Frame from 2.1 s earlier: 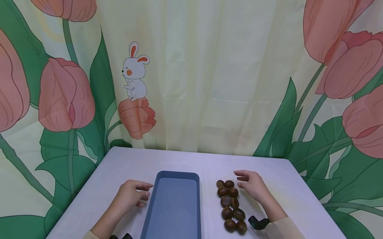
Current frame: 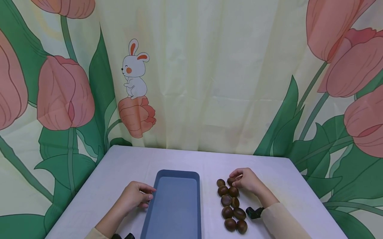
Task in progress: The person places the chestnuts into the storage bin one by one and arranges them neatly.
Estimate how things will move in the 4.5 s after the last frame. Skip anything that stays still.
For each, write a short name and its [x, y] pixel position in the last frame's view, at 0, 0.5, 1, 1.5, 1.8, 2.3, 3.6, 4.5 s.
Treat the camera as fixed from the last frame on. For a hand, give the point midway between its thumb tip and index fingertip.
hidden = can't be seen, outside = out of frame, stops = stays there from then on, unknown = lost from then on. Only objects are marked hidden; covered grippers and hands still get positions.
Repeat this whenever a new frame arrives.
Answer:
brown chestnut: [231, 181] [230, 177] [221, 174] [208, 174] [200, 173] [187, 172] [169, 181] [167, 186]
right hand: [234, 183] [232, 178] [223, 175] [210, 174] [202, 174] [189, 174] [170, 182] [168, 186]

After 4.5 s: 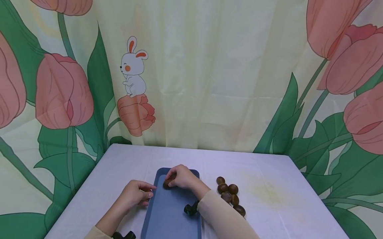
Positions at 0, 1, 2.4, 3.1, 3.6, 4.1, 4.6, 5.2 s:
right hand: [168, 184] [168, 181] [184, 173] [204, 167] [216, 170] [223, 174] [224, 174] [225, 179]

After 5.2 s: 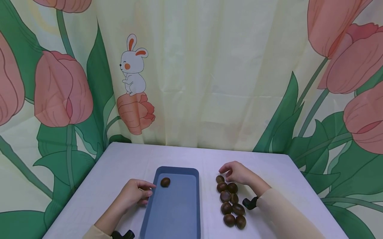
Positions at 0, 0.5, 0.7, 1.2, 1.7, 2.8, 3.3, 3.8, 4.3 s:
brown chestnut: [220, 179] [220, 179] [220, 178] [222, 177] [223, 175] [218, 169] [206, 169] [192, 171] [179, 174]
right hand: [225, 178] [223, 179] [223, 180] [223, 180] [224, 179] [218, 171] [207, 170] [192, 173] [178, 176]

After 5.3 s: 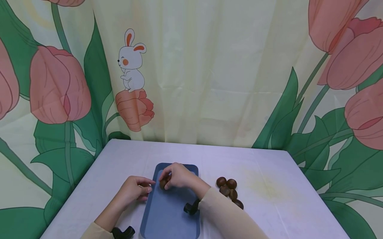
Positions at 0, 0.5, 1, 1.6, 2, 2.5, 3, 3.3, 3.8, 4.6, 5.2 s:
right hand: [164, 186] [162, 188] [163, 187] [165, 186] [167, 184] [170, 181] [180, 176] [188, 173] [204, 170] [225, 172] [232, 179]

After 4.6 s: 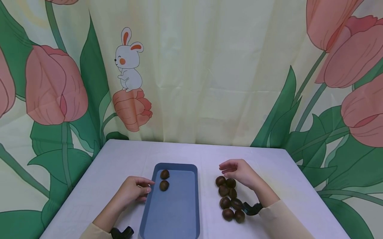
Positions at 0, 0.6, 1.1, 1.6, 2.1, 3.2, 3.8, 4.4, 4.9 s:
brown chestnut: [230, 183] [230, 183] [231, 183] [231, 182] [232, 178] [209, 173] [191, 176] [174, 181] [167, 188]
right hand: [224, 171] [231, 178] [233, 184] [233, 184] [234, 179] [210, 174] [192, 177] [174, 181] [167, 189]

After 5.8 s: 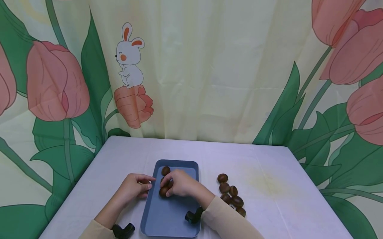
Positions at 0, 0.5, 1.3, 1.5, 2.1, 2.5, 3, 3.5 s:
right hand: [165, 193] [165, 191] [172, 182] [175, 180] [190, 175] [200, 172] [212, 169] [222, 170]

